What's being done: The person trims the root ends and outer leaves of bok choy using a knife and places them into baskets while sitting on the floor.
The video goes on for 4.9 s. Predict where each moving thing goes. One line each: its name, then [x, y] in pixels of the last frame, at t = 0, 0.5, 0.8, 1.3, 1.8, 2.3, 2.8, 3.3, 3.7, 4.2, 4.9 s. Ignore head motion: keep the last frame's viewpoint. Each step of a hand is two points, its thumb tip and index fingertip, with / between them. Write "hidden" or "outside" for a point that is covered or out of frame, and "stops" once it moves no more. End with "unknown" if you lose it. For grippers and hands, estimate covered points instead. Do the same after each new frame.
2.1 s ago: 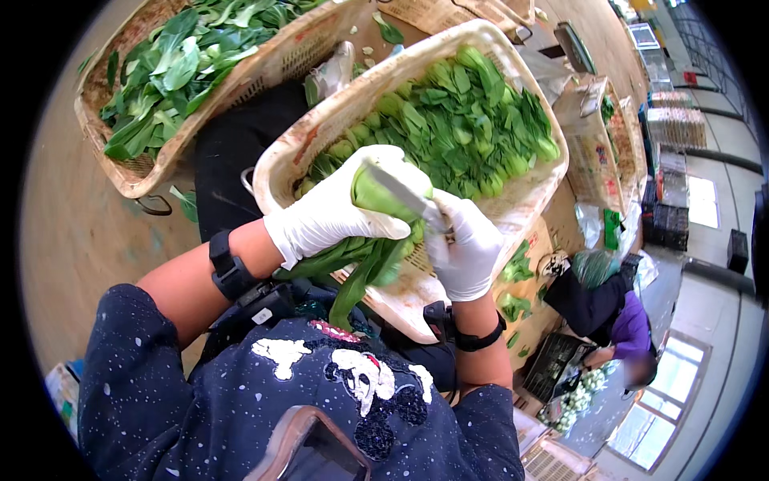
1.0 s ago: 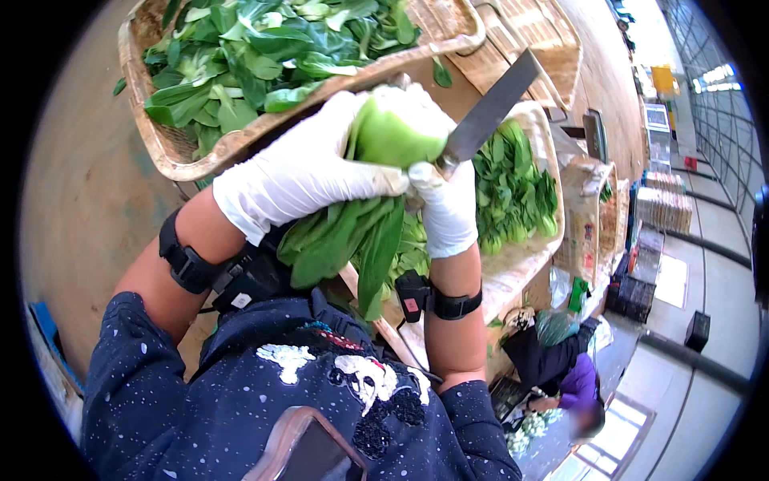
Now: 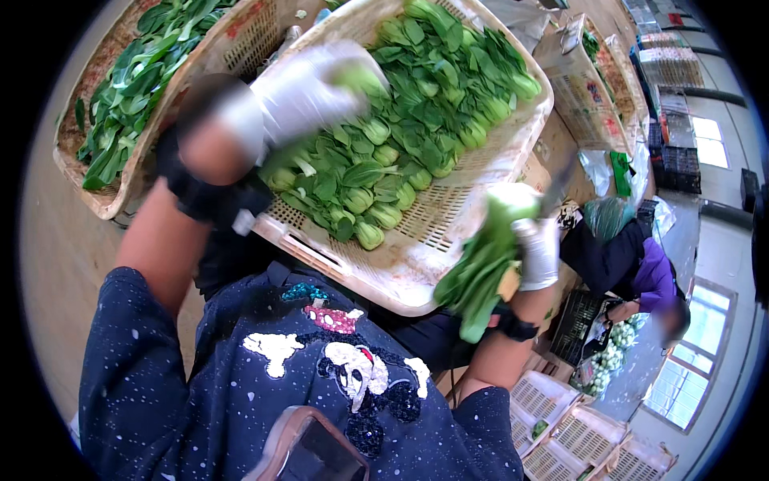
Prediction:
knife: [553, 196] [560, 263] [592, 250] [583, 231] [542, 185] [168, 120] [106, 94] outside [305, 41] [408, 107] [472, 206]
bok choy head: [490, 253] [513, 239] [513, 239] [513, 239] hidden hidden hidden hidden hidden hidden hidden
bok choy head: hidden hidden [356, 206] [356, 204] [399, 167] [147, 123] [93, 113] [148, 99] [267, 158] [364, 216] [421, 267]
left hand: [351, 100]/[373, 87] [368, 205]/[375, 199] [350, 203]/[359, 193] [344, 199]/[352, 189] [398, 188]/[417, 127] [158, 127]/[155, 54] [100, 95]/[93, 74] [130, 77]/[141, 45] [239, 128]/[256, 85] [304, 131]/[310, 99] [426, 228]/[412, 215]
right hand: [515, 218]/[519, 189] [549, 248]/[543, 252] [573, 245]/[566, 238] [560, 228]/[555, 221] [509, 200]/[509, 188] [206, 82]/[194, 68] [139, 45]/[131, 41] [141, 57]/[165, 18] [273, 99]/[286, 79] [396, 166]/[372, 130] [433, 281]/[446, 199]

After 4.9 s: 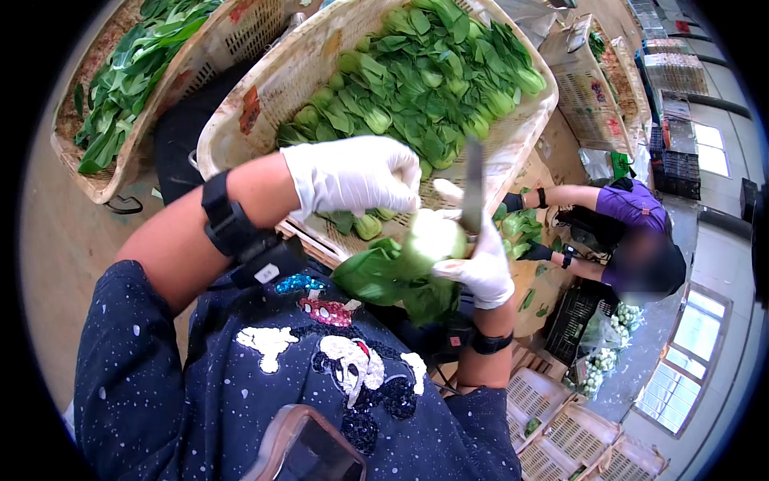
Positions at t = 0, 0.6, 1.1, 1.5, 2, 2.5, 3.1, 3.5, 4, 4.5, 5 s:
knife: [472, 192] [475, 179] [578, 223] [582, 217] [543, 182] [245, 136] [123, 28] outside [126, 22] hidden [224, 15]
bok choy head: [418, 255] [439, 223] [531, 242] hidden hidden hidden hidden hidden hidden hidden hidden
bok choy head: hidden hidden hidden [338, 222] [387, 186] [220, 92] hidden [102, 71] [120, 87] [138, 91] [212, 123]
left hand: [424, 214]/[410, 201] [445, 208]/[439, 189] outside [331, 214]/[336, 209] [380, 199]/[400, 172] [233, 99]/[229, 62] unknown
right hand: [430, 270]/[445, 185] [432, 246]/[457, 164] [552, 215]/[570, 220] [563, 214]/[568, 200] [515, 201]/[531, 178] [291, 128]/[256, 81] [137, 22]/[143, 14] [144, 24]/[152, 13] [125, 83]/[137, 49] outside [209, 74]/[226, 59]

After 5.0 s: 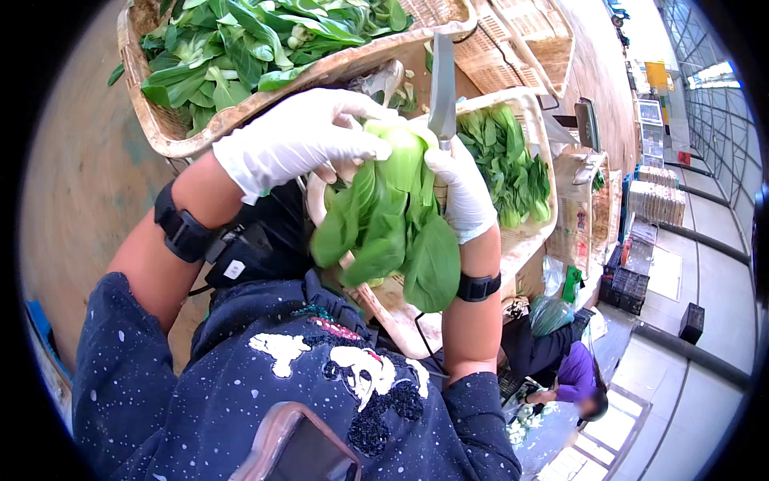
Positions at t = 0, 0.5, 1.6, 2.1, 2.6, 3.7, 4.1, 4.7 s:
knife: [442, 102] hidden [540, 314] [510, 264] [380, 148] [440, 25] [485, 103] [492, 188]
bok choy head: [392, 192] [514, 310] hidden hidden hidden hidden hidden hidden
bok choy head: hidden hidden [388, 228] [460, 232] [370, 121] [338, 54] [412, 196] [424, 220]
left hand: [380, 150]/[391, 126] [367, 64]/[360, 43] [380, 229]/[398, 217] [484, 228]/[477, 210] [400, 178]/[403, 79] [367, 69]/[351, 5] [360, 69]/[368, 72] [411, 205]/[443, 177]
right hand: [415, 154]/[407, 129] [542, 313]/[535, 289] [524, 317]/[528, 310] [492, 275]/[501, 264] [438, 159]/[452, 147] [394, 62]/[404, 32] [481, 155]/[420, 115] [439, 224]/[461, 180]

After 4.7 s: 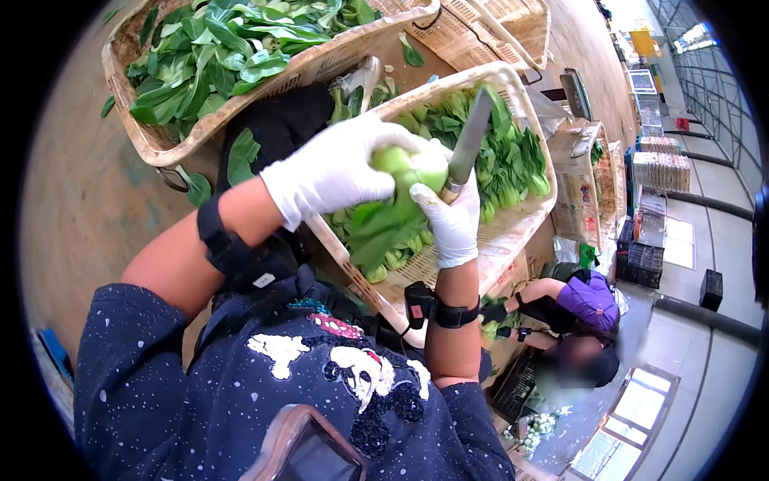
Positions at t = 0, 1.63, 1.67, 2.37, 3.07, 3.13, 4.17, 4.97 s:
knife: [466, 150] [509, 247] [485, 213] outside [514, 236] [509, 243] [547, 306] [531, 275]
bok choy head: hidden [441, 218] [435, 209] [240, 32] [457, 262] [462, 260] hidden hidden
bok choy head: hidden hidden hidden hidden hidden hidden [398, 257] [430, 245]
left hand: [381, 177]/[409, 145] [455, 240]/[464, 202] [452, 232]/[459, 192] [288, 66]/[255, 2] [471, 245]/[480, 202] [470, 264]/[485, 223] [394, 256]/[397, 255] [432, 253]/[434, 232]
right hand: [414, 194]/[435, 149] [501, 244]/[511, 226] [490, 237]/[499, 216] [398, 33]/[398, 37] [495, 254]/[476, 225] [483, 259]/[477, 234] [538, 307]/[532, 301] [515, 284]/[521, 270]

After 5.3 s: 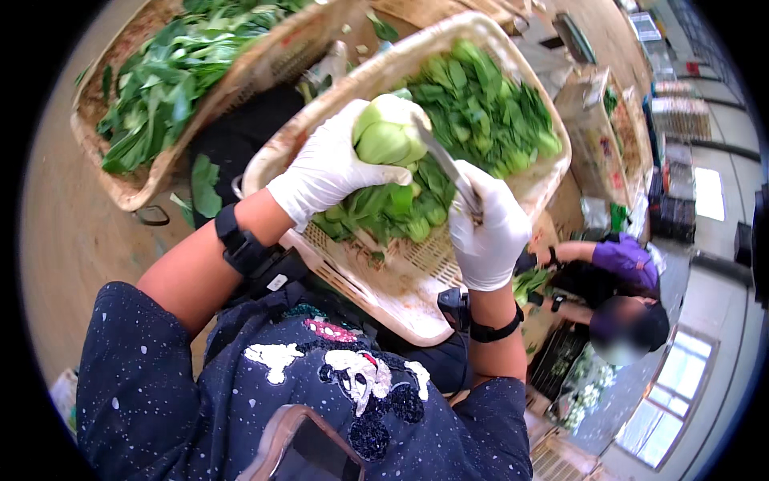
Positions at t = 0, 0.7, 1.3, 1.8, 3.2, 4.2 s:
knife: [447, 166] [137, 64] [255, 2] [364, 30] hidden [573, 253]
bok choy head: [387, 150] [128, 78] [212, 95] [365, 144] [532, 229] hidden
left hand: [403, 179]/[391, 116] [144, 78]/[121, 62] [200, 70]/[211, 41] [161, 57]/[155, 70] [435, 165]/[424, 125] [343, 168]/[328, 160]
right hand: [457, 202]/[463, 166] [185, 37]/[181, 31] [215, 51]/[234, 30] [403, 67]/[338, 72] [578, 242]/[570, 224] [554, 257]/[556, 248]

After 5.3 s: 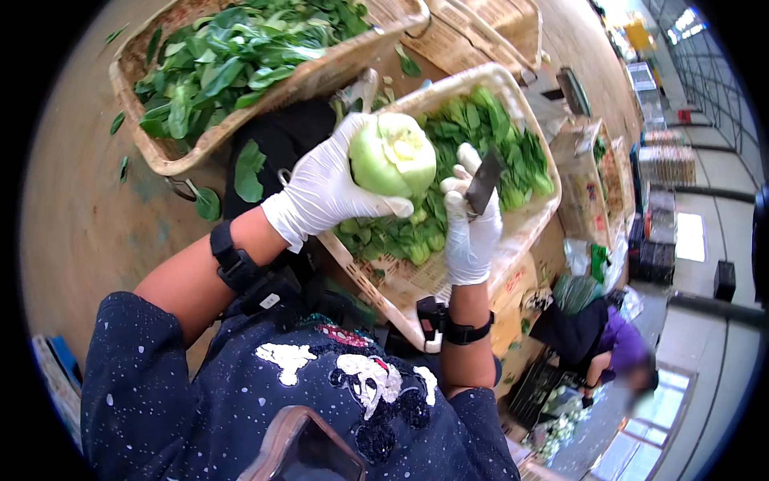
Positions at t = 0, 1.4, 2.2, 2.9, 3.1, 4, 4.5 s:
knife: [482, 184] [442, 62] [480, 218] [489, 170] [388, 177] [424, 102] [551, 328]
bok choy head: [389, 168] [343, 145] [420, 234] [381, 220] [351, 201] [363, 112] [500, 279]
left hand: [404, 210]/[386, 129] [350, 79]/[366, 65] [410, 228]/[436, 199] [397, 217]/[413, 173] [386, 198]/[392, 155] [362, 136]/[357, 65] [386, 165]/[386, 191]
right hand: [437, 193]/[461, 168] [415, 109]/[375, 79] [426, 239]/[468, 198] [442, 191]/[445, 169] [420, 177]/[416, 145] [357, 136]/[414, 78] [520, 341]/[549, 304]

